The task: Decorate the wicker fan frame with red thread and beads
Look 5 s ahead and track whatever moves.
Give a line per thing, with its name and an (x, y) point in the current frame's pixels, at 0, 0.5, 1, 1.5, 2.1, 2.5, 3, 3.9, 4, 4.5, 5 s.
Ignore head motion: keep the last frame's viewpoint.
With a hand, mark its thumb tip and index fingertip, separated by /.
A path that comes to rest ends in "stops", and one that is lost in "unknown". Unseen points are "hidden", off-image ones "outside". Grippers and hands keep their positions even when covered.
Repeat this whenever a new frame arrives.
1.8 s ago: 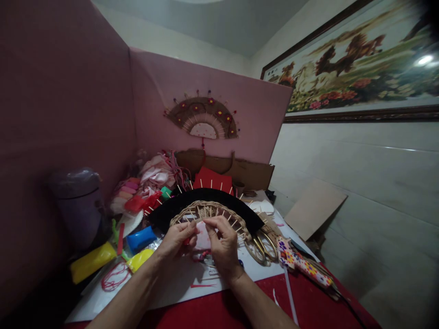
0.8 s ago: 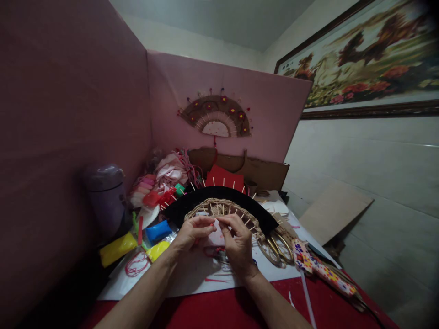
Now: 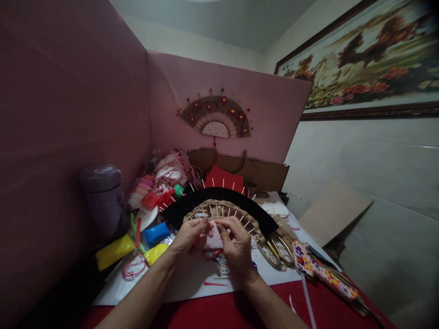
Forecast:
left hand: (209, 216)/(211, 233) (212, 217)/(210, 233) (215, 221)/(211, 233) (214, 221)/(212, 235) (215, 222)/(211, 233) (214, 220)/(212, 231) (216, 223)/(211, 231) (220, 228)/(212, 232) stops
right hand: (220, 224)/(214, 225) (218, 226)/(213, 228) (215, 228)/(211, 229) (213, 230)/(211, 229) (215, 228)/(213, 228) (216, 226)/(213, 229) (215, 228)/(213, 228) (245, 220)/(244, 226) (252, 236)/(251, 241) (249, 248)/(249, 253) (270, 236)/(268, 240)

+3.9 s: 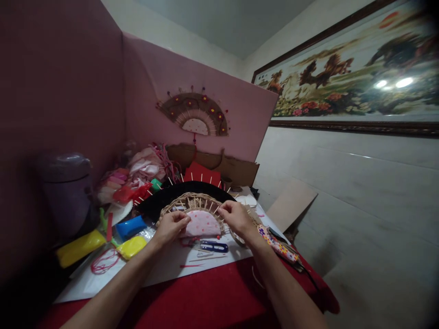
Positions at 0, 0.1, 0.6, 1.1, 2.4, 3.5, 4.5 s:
left hand: (196, 217)/(188, 222) (195, 217)/(189, 222) (194, 218)/(187, 223) (193, 218)/(187, 223) (250, 231)/(250, 225) (209, 230)/(214, 231) (207, 231)/(215, 231)
right hand: (219, 210)/(217, 215) (224, 223)/(223, 228) (221, 235)/(221, 239) (239, 222)/(237, 226) (247, 208)/(245, 213) (245, 211)/(244, 214) unknown

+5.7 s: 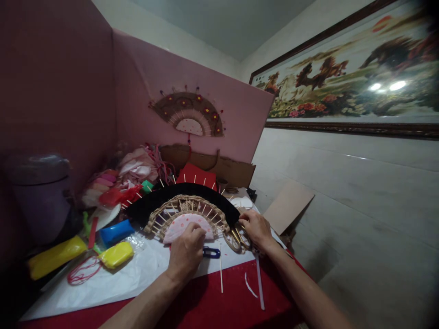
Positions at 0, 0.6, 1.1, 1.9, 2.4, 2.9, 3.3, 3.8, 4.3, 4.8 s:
left hand: (200, 236)/(208, 238) (201, 237)/(208, 239) (201, 237)/(208, 239) (201, 239)/(209, 238) (201, 238)/(209, 238) (202, 238)/(210, 238) (202, 238)/(210, 238) (202, 236)/(209, 237) (194, 257)/(195, 264) (235, 211)/(234, 214)
right hand: (241, 220)/(239, 221) (236, 215)/(234, 214) (235, 215)/(242, 208) (235, 211)/(241, 211) unknown

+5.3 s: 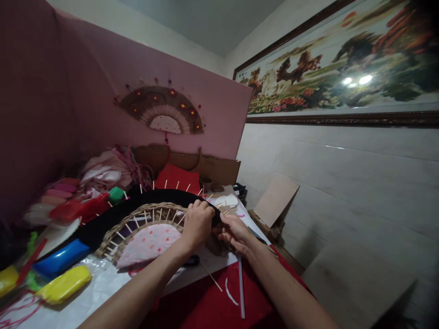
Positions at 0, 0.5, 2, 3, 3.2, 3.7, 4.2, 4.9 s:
floral hot glue gun: (242, 249) (242, 249) (261, 229) (240, 222) (236, 221) stops
left hand: (213, 213)/(217, 218) (201, 201)/(202, 202) (206, 202)/(200, 210) (203, 209)/(201, 206) stops
right hand: (219, 213)/(217, 217) (227, 208)/(226, 215) (257, 233)/(261, 239) unknown

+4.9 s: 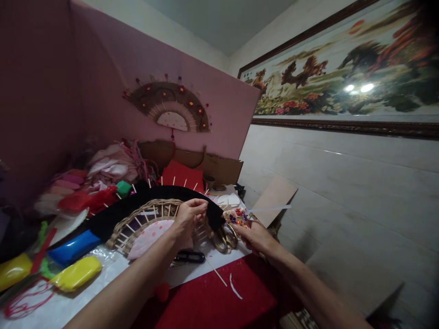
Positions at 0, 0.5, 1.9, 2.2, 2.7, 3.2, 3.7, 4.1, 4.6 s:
floral hot glue gun: (241, 218) (242, 216) (272, 245) stops
left hand: (212, 207)/(208, 204) (211, 206)/(208, 204) (210, 204)/(210, 203) (217, 210)/(220, 206) (221, 212)/(224, 214) (220, 213)/(224, 218) (222, 212)/(225, 216) (221, 211)/(226, 215) (220, 218)/(225, 217)
right hand: (231, 224)/(236, 230) (234, 220)/(242, 232) (229, 222)/(231, 219) (223, 220)/(225, 217) stops

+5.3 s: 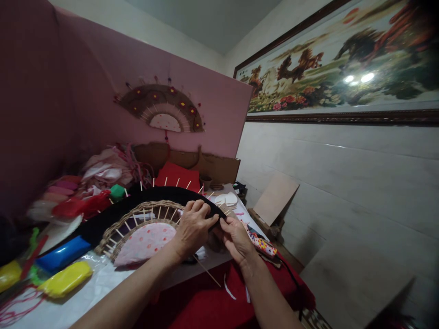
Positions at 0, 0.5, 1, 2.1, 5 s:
left hand: (215, 220)/(220, 217) (214, 220)/(220, 216) (198, 209)/(208, 205) (222, 222)/(227, 217) (101, 209)/(104, 217)
right hand: (218, 218)/(218, 217) (218, 218)/(217, 217) (217, 221)/(217, 220) (220, 228)/(217, 218) unknown

